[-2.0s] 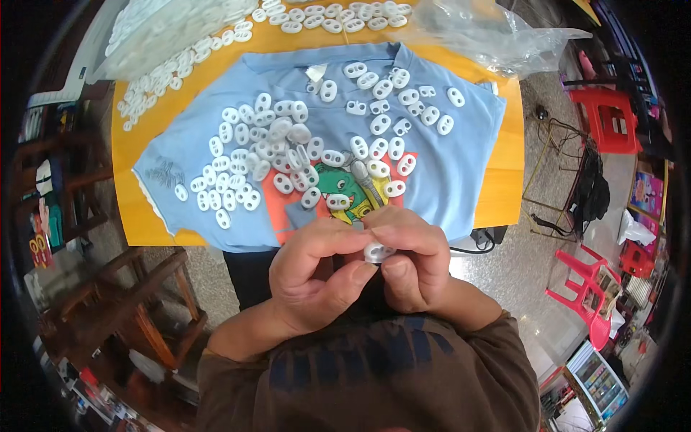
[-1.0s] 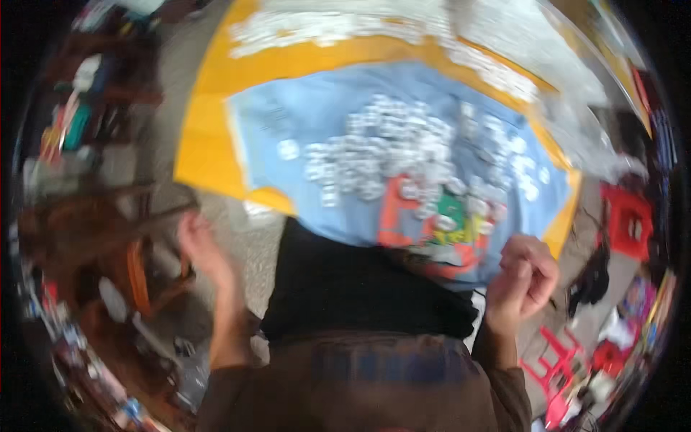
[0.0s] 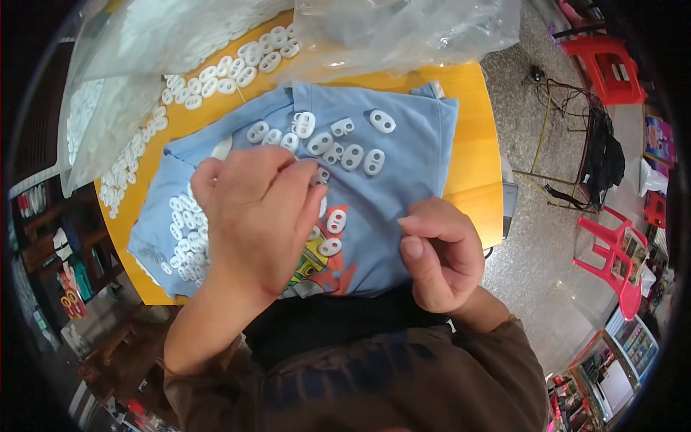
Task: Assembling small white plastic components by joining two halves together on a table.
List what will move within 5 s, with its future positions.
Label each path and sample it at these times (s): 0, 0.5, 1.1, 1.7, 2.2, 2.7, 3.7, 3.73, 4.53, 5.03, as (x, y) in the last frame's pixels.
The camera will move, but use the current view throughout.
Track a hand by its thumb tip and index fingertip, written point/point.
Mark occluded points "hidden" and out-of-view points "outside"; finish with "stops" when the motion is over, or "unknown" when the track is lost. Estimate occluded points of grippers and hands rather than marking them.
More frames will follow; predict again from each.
small white plastic insert: (322, 176) (305, 187) (207, 289) (204, 271) (163, 283) (145, 272) stops
left hand: (312, 195)/(314, 175) (290, 205)/(295, 192) (211, 289)/(205, 291) (206, 273)/(197, 273) (167, 283)/(158, 281) (149, 277)/(146, 275) (152, 275)/(145, 274) stops
right hand: (404, 236)/(407, 225) (402, 236)/(404, 223) (366, 245)/(362, 229) (344, 238)/(314, 221) (290, 213)/(246, 202) (193, 256)/(166, 256) (179, 259)/(160, 258) (178, 261)/(160, 260) (173, 271)/(167, 267) (169, 258)/(153, 262)

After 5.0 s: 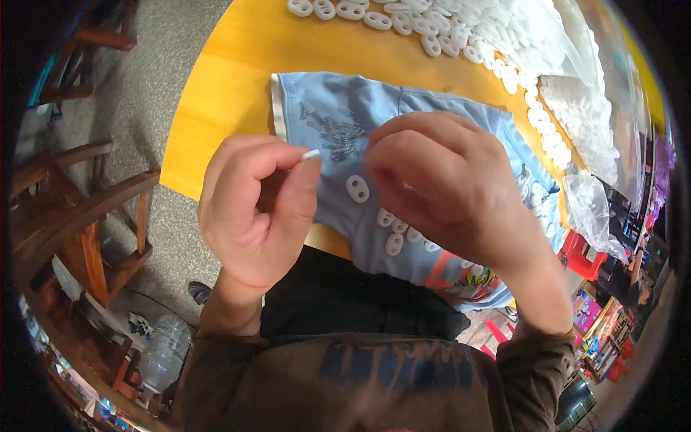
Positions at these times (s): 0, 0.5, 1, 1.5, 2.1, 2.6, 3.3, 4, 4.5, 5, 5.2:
small white plastic insert: (311, 154) (326, 182) (422, 253) (449, 285) (465, 300) (459, 298) (444, 291) (469, 280) (482, 285) (490, 290) (490, 289)
small metal spring: hidden hidden hidden (465, 295) (483, 313) (478, 310) (478, 303) (479, 295) (483, 291) (491, 296) (491, 295)
left hand: (310, 159)/(298, 152) (323, 190)/(309, 177) (419, 264)/(418, 254) (448, 289)/(450, 284) (457, 305)/(465, 299) (454, 302)/(457, 298) (443, 294)/(445, 290) (470, 286)/(463, 282) (479, 292)/(483, 279) (488, 298)/(488, 284) (490, 299)/(487, 283)
right hand: (395, 180)/(391, 169) (408, 198)/(411, 171) (456, 269)/(469, 234) (468, 309)/(470, 291) (494, 313)/(483, 309) (488, 311)/(478, 307) (472, 302)/(472, 298) (491, 292)/(501, 287) (544, 254)/(555, 247) (537, 245)/(546, 239) (534, 249)/(543, 245)

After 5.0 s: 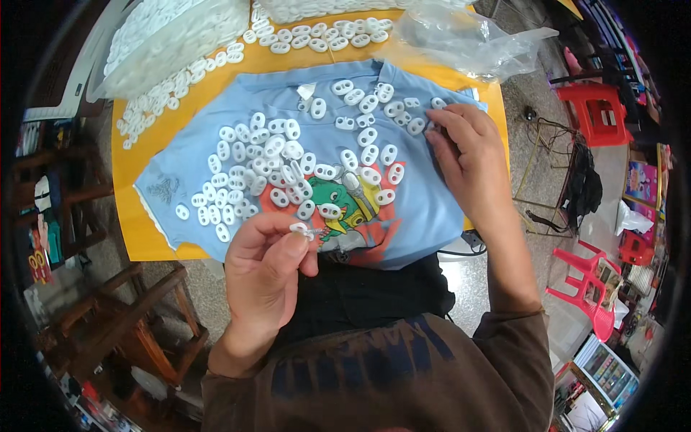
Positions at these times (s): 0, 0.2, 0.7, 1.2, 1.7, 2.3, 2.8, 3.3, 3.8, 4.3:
small white plastic insert: (299, 228) (293, 228) (327, 237) (342, 237) (337, 234) (339, 233) (346, 238) (342, 242) (343, 253) (356, 266)
white oval plastic shell: (431, 126) (433, 133) (417, 184) (371, 211) (361, 217) (348, 224) (352, 224) (339, 227) (344, 238) (353, 252)
small metal spring: (312, 234) (306, 233) (341, 244) (358, 239) (352, 234) hidden hidden hidden hidden hidden
left hand: (294, 238)/(295, 223) (291, 239)/(290, 223) (326, 245)/(318, 229) (334, 241)/(332, 240) (335, 241)/(329, 231) (340, 244)/(332, 234) (339, 248)/(339, 235) (340, 253)/(324, 216) (344, 266)/(336, 211) (346, 275)/(340, 223)
right hand: (438, 135)/(437, 120) (437, 143)/(440, 129) (437, 185)/(423, 167) (388, 208)/(376, 196) unknown

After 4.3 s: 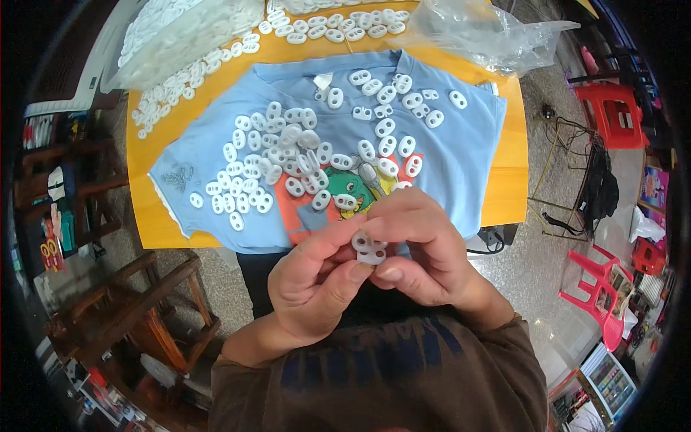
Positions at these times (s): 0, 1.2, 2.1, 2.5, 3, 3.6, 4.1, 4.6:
small white plastic insert: (430, 94) (430, 94) (430, 94) (430, 94) (430, 94) hidden hidden (172, 194)
left hand: (360, 266)/(355, 212) (373, 263)/(367, 230) (194, 241)/(192, 235) (195, 255)/(194, 251) (133, 223)/(128, 212) (420, 105)/(435, 91) (417, 135)/(431, 109) (178, 200)/(168, 190)
right hand: (377, 271)/(371, 231) (386, 264)/(375, 234) (454, 114)/(449, 99) (465, 119)/(461, 104) (445, 138)/(455, 125) (446, 147)/(452, 131) (457, 142)/(460, 125) (412, 116)/(400, 89)

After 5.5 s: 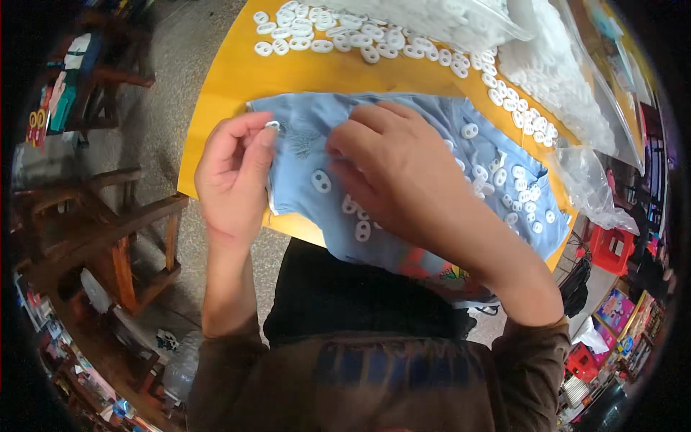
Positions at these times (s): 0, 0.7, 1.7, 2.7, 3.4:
small white plastic insert: (272, 126) (274, 140) (273, 137) hidden (460, 327)
left hand: (269, 136)/(267, 118) (268, 150)/(268, 132) (269, 148)/(268, 130) (446, 314)/(450, 317) (456, 335)/(469, 318)
right hand: (353, 166)/(352, 152) (406, 112)/(402, 96) (421, 108)/(427, 95) (472, 321)/(477, 298) (482, 334)/(475, 327)

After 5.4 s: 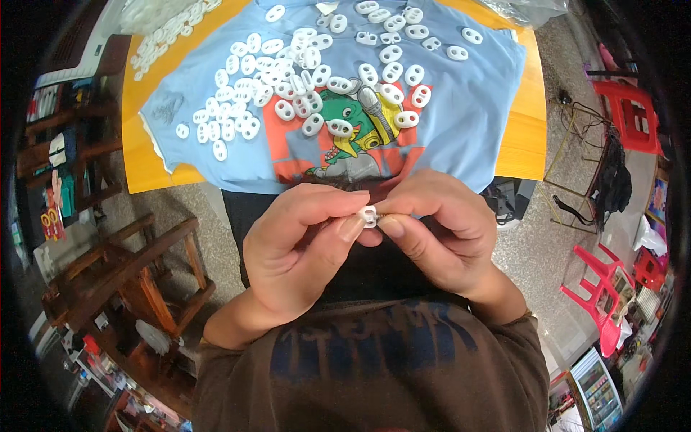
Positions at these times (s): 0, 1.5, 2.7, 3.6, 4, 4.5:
small white plastic insert: (368, 216) (331, 174) (381, 160) (388, 165) (388, 168) (395, 174)
small metal spring: (375, 217) (346, 174) (396, 164) hidden hidden hidden
white oval plastic shell: (420, 96) (424, 96) (412, 143) (394, 148) (398, 144) (404, 151)
left hand: (354, 222)/(362, 199) (319, 178)/(322, 158) (369, 166)/(375, 143) (378, 169)/(381, 151) (373, 177)/(378, 136) (379, 187)/(382, 141)
right hand: (386, 222)/(385, 215) (430, 116)/(438, 96) (428, 166)/(423, 133) (409, 170)/(407, 139) (397, 185)/(392, 123) (396, 197)/(396, 124)

